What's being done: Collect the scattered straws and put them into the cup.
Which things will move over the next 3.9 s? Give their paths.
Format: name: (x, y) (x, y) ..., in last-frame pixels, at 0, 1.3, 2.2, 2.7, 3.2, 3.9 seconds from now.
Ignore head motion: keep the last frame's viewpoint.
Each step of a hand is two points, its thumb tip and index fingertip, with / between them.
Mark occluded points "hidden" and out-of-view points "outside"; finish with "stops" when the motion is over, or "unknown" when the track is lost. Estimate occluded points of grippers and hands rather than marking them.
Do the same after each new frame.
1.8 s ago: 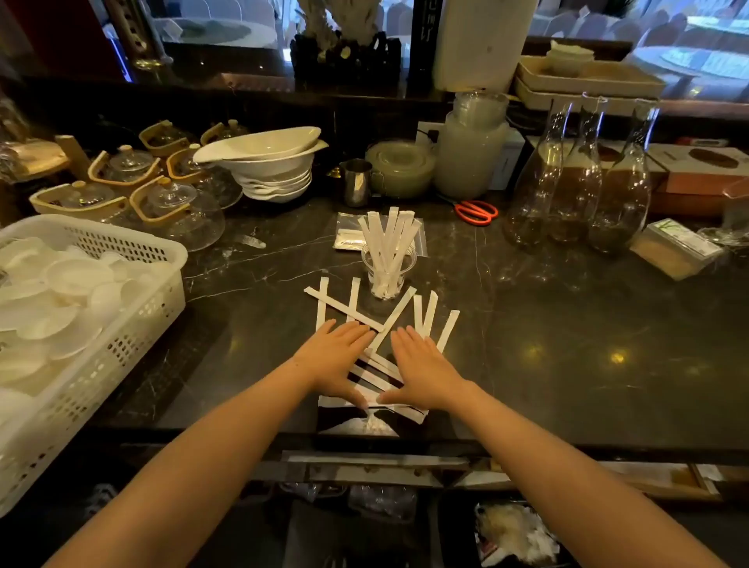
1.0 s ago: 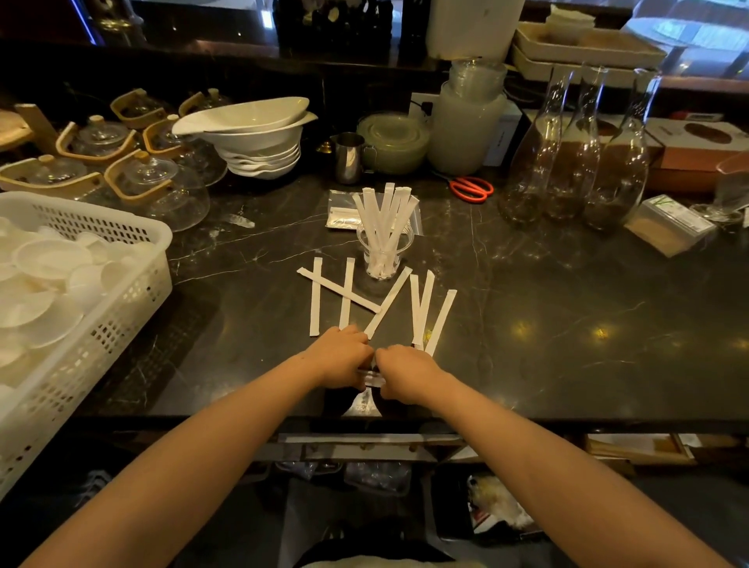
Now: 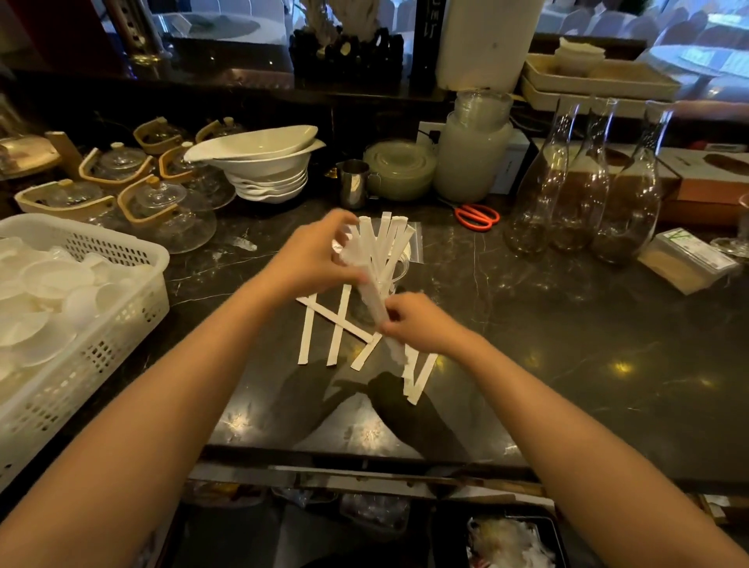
bunch of white wrapped straws: (372, 295) (374, 254) hidden hidden hidden hidden
bunch of white wrapped straws: (412, 363) (412, 363) (412, 363) (412, 344) (423, 348) (427, 351)
left hand: (371, 275)/(367, 223) (382, 233)/(375, 242) (366, 300)/(357, 295) (397, 322)/(393, 328) (409, 336)/(416, 338) (423, 331)/(423, 334)
right hand: (373, 326)/(374, 331) (375, 239)/(377, 245) (413, 276)/(446, 258) (414, 330)/(434, 329) (410, 339)/(421, 341) (416, 344)/(431, 343)

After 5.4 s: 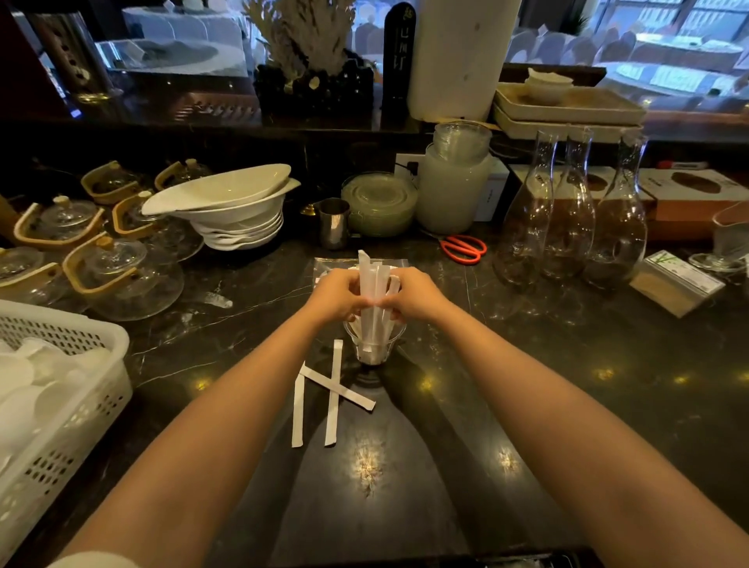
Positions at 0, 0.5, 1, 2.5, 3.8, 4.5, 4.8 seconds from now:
bunch of white wrapped straws: (372, 299) (364, 312) hidden hidden hidden hidden hidden
bunch of white wrapped straws: (326, 390) (326, 390) (326, 390) (315, 395) (354, 266) (374, 307) (374, 308)
left hand: (374, 299)/(373, 285) (360, 313)/(358, 299) (334, 291)/(326, 285) (320, 380)/(317, 381) (369, 253)/(360, 242) (371, 291)/(364, 287) (371, 289)/(367, 292)
right hand: (375, 300)/(376, 290) (375, 308)/(377, 305) (351, 279)/(366, 245) (325, 382)/(328, 386) (355, 270)/(354, 274) (373, 294)/(370, 282) (371, 288)/(372, 292)

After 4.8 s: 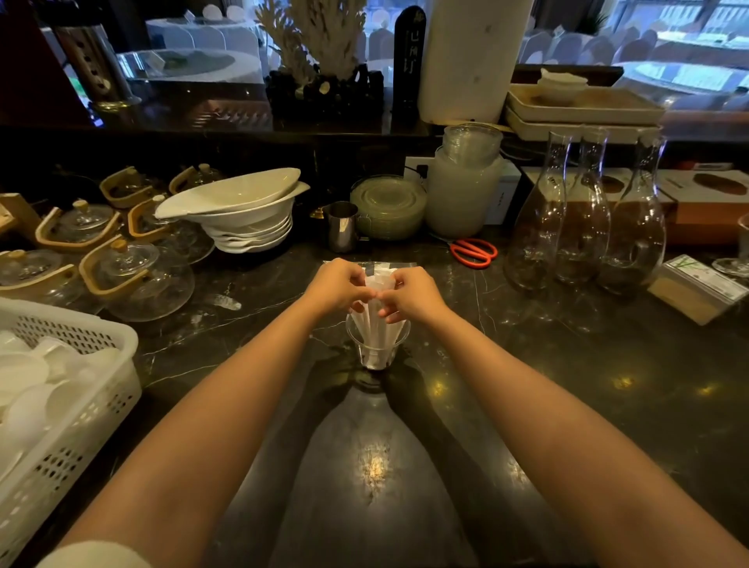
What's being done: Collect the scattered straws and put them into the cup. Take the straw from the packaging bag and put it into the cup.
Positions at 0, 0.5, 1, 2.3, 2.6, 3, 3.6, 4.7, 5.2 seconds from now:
clear plastic zip bag: (371, 274) (371, 274) (371, 274) (368, 241) (360, 203) (343, 233) (381, 361) (376, 419) (371, 419)
bundle of white paper-wrapped straws: (343, 295) (343, 295) (343, 295) (366, 257) (357, 225) (342, 261) (381, 386) (377, 434) (372, 433)
left hand: (377, 293)/(372, 296) (375, 238)/(365, 234) (342, 240)/(329, 239) (334, 239)/(333, 248) (316, 203)/(317, 207) (287, 239)/(292, 244) (335, 400)/(341, 405) (387, 334)/(392, 368) (364, 359)/(370, 369)
right hand: (376, 291)/(377, 296) (367, 239)/(375, 223) (386, 235)/(411, 233) (394, 250)/(402, 249) (391, 214)/(408, 209) (379, 236)/(384, 228) (382, 335)/(388, 325) (353, 355)/(367, 369) (342, 368)/(373, 367)

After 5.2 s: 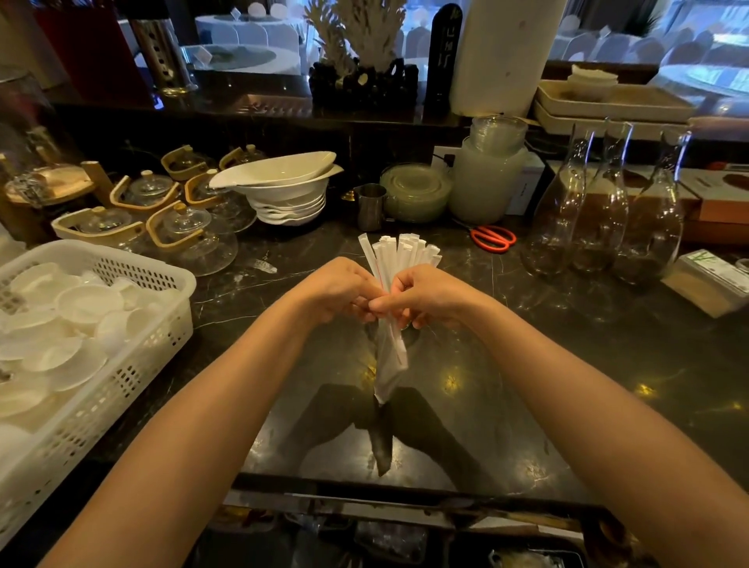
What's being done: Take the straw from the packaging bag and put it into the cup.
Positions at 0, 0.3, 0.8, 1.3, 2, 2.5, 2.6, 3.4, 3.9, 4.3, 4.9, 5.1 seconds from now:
clear plastic zip bag: (389, 343) (385, 340) (384, 340) (393, 341) (384, 318) (378, 319) (378, 318) (385, 327) (364, 256) (402, 190) (422, 204) (417, 199)
bundle of white paper-wrapped straws: (389, 355) (385, 353) (383, 352) (392, 354) (385, 331) (380, 336) (381, 337) (376, 353) (337, 265) (380, 200) (402, 211) (398, 206)
left hand: (386, 301)/(391, 306) (394, 290)/(395, 301) (394, 279)/(395, 291) (388, 279)/(391, 293) (355, 291)/(350, 297) (343, 285)/(333, 290) (346, 285)/(338, 286) (358, 352)/(390, 393) (337, 266)/(344, 254) (387, 202)/(381, 177) (409, 209)/(400, 175) (406, 202)/(396, 168)
right hand: (367, 305)/(393, 304) (367, 300)/(390, 297) (376, 288)/(386, 295) (378, 283)/(382, 289) (399, 290)/(411, 296) (421, 305)/(410, 289) (414, 310)/(394, 278) (383, 272)/(377, 279) (407, 274)/(400, 241) (427, 221)/(437, 196) (420, 237)/(428, 216) (415, 228)/(423, 211)

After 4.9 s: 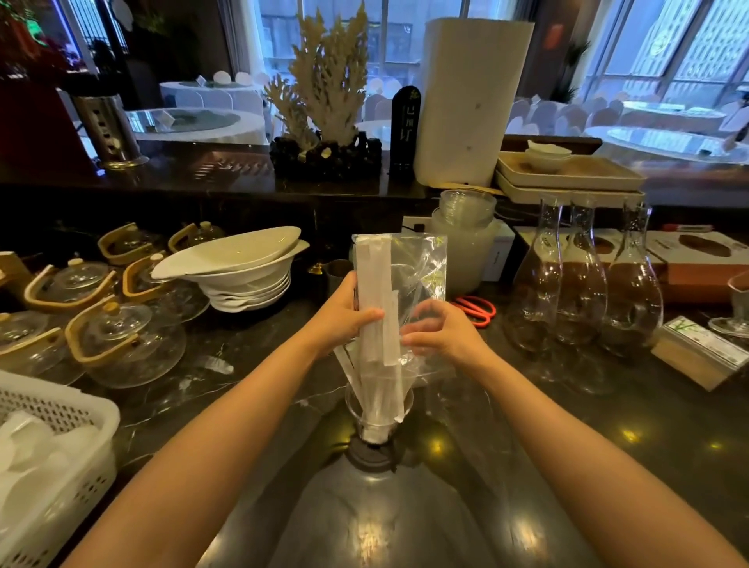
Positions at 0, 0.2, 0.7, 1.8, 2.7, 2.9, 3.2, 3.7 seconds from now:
clear plastic zip bag: (400, 302) (395, 296) (399, 311) (404, 202) (372, 239) (376, 272) (374, 331) (368, 354)
bundle of white paper-wrapped straws: (377, 305) (372, 299) (379, 376) stops
left hand: (386, 309)/(373, 268) (382, 301)/(368, 260) (376, 300)/(384, 285) (365, 178)/(379, 179) (321, 232)/(308, 209) (324, 292)/(330, 267) (335, 350)/(332, 314) (330, 368)/(327, 337)
right hand: (401, 340)/(409, 316) (395, 329)/(402, 310) (403, 324)/(404, 318) (432, 221)/(436, 217) (415, 248)/(422, 218) (419, 271)/(441, 230) (413, 332)/(411, 314) (414, 356)/(411, 343)

